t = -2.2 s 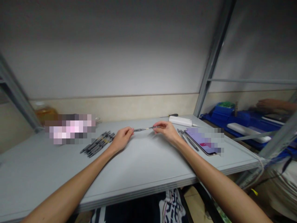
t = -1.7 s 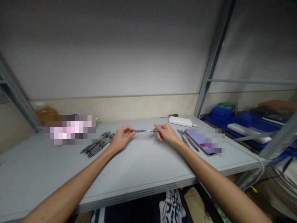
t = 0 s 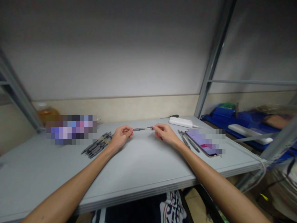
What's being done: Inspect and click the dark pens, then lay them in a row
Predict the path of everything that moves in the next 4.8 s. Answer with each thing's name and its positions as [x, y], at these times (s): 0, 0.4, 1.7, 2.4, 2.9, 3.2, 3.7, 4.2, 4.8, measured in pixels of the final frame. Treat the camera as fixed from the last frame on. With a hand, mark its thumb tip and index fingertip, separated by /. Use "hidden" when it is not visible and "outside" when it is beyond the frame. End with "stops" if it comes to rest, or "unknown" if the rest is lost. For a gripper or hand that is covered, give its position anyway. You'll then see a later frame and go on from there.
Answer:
dark retractable pen: [145, 129] [146, 130] [148, 132] [146, 132] [147, 129] [156, 132] [158, 131] [160, 127] [159, 129]
left hand: [135, 130]/[132, 132] [135, 129]/[133, 136] [139, 135]/[139, 141] [137, 133]/[139, 135] [144, 138]/[142, 140] [144, 137]/[144, 138] [137, 138]/[137, 141] [137, 140]/[137, 143] [137, 140]/[137, 144]
right hand: [153, 127]/[152, 132] [151, 132]/[150, 130] [150, 131]/[151, 133] [150, 129]/[151, 135] [150, 125]/[147, 124] [155, 117]/[154, 121] [159, 111]/[162, 119] [163, 108]/[165, 118] [160, 111]/[163, 118]

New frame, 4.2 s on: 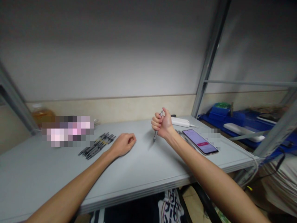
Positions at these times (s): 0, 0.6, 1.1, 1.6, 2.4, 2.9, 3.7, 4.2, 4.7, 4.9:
dark retractable pen: [157, 127] [157, 129] [158, 129] [162, 130] hidden hidden hidden [178, 140] stops
dark retractable pen: hidden hidden hidden hidden hidden hidden hidden hidden [113, 140] [130, 138]
left hand: [135, 140]/[135, 143] [136, 140]/[135, 144] [135, 140]/[135, 144] [135, 141]/[135, 144] [135, 141]/[135, 144] [135, 141]/[135, 144] [118, 139]/[121, 135] [115, 138]/[118, 135] [116, 138]/[121, 135] [131, 139]/[133, 137]
right hand: [161, 109]/[162, 118] [158, 111]/[161, 119] [158, 116]/[154, 117] [163, 131]/[161, 132] [173, 132]/[170, 131] [176, 132]/[172, 131] [160, 133]/[157, 130] [153, 137]/[150, 136] [151, 138]/[148, 138] [148, 140]/[146, 139]

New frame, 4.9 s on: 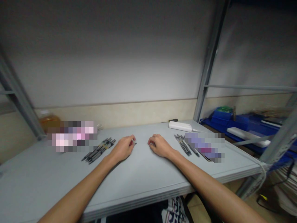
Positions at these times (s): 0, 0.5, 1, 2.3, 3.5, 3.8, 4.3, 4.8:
dark retractable pen: [133, 143] [142, 144] [145, 145] [146, 144] [143, 135] [144, 135] [145, 134] [144, 132]
left hand: [133, 144]/[136, 143] [140, 146]/[140, 144] [143, 145]/[142, 148] [143, 143]/[142, 148] [134, 132]/[133, 140] [132, 132]/[132, 142] [134, 133]/[133, 141] [130, 129]/[127, 140]
right hand: [151, 145]/[148, 144] [147, 142]/[147, 145] [146, 146]/[148, 148] [148, 142]/[150, 144] [151, 136]/[151, 139] [151, 135]/[150, 135] [152, 134]/[152, 132] [155, 131]/[154, 128]

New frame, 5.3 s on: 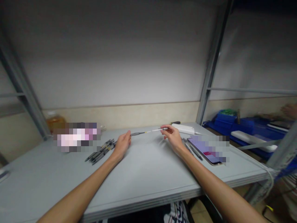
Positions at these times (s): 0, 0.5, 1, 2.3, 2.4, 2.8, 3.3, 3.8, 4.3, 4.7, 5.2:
dark retractable pen: [146, 132] [146, 132] [147, 134] [147, 134] [147, 136] [148, 136] [148, 135] [147, 135] [148, 139] stops
left hand: [131, 131]/[129, 140] [131, 131]/[129, 141] [134, 132]/[131, 142] [138, 137]/[135, 137] [137, 137]/[135, 137] [138, 138]/[135, 137] [137, 137]/[135, 136] [138, 136]/[135, 136] [138, 139]/[137, 139] [140, 138]/[138, 142] [139, 139]/[138, 142]
right hand: [161, 131]/[161, 128] [160, 132]/[159, 129] [157, 133]/[156, 132] [155, 135]/[154, 132] [155, 135]/[154, 135] [155, 135]/[154, 133] [155, 135]/[155, 130] [154, 139]/[153, 132] [155, 139]/[155, 143] [154, 138]/[152, 140] [154, 139]/[153, 144]

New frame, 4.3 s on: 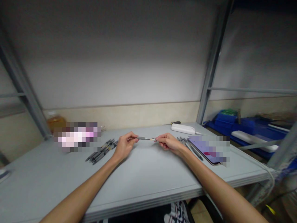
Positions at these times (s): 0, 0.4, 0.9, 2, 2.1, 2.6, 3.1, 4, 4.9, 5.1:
dark retractable pen: [148, 139] [148, 138] [148, 140] [166, 129] [165, 130] [166, 129] [165, 130] [163, 137] [183, 151] [182, 149]
left hand: [138, 140]/[137, 139] [140, 138]/[139, 142] [140, 139]/[138, 142] [143, 147]/[144, 148] [143, 148]/[144, 150] [142, 148]/[143, 150] [142, 148]/[142, 151] [139, 147]/[141, 149] [138, 148]/[140, 150] [135, 146]/[137, 146]
right hand: [155, 139]/[155, 143] [154, 138]/[153, 140] [154, 139]/[153, 144] [166, 114]/[168, 123] [165, 114]/[167, 123] [166, 113]/[168, 122] [164, 113]/[167, 122] [162, 140]/[161, 141] [178, 141]/[174, 140] [174, 142]/[169, 140]

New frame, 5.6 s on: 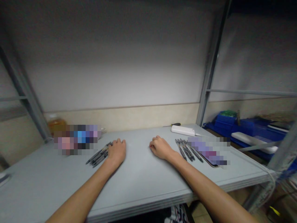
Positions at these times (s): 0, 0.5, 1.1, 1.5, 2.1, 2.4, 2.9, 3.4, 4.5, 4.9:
dark retractable pen: hidden hidden [115, 146] [138, 148] [143, 150] [145, 145] [144, 144] [145, 146] [146, 140] [147, 137]
left hand: [120, 147]/[123, 144] [119, 146]/[123, 145] [119, 145]/[122, 143] [137, 150]/[141, 149] [139, 151]/[138, 151] [137, 144]/[139, 146] [140, 145]/[139, 147] [140, 147]/[139, 150] [137, 141]/[137, 144] [138, 141]/[137, 139]
right hand: [152, 146]/[151, 147] [149, 149]/[148, 150] [150, 149]/[148, 151] [147, 152]/[146, 150] [151, 149]/[150, 149] [149, 148]/[149, 149] [147, 147]/[149, 152] [149, 147]/[150, 149] [151, 140]/[151, 139] [154, 136]/[154, 136]

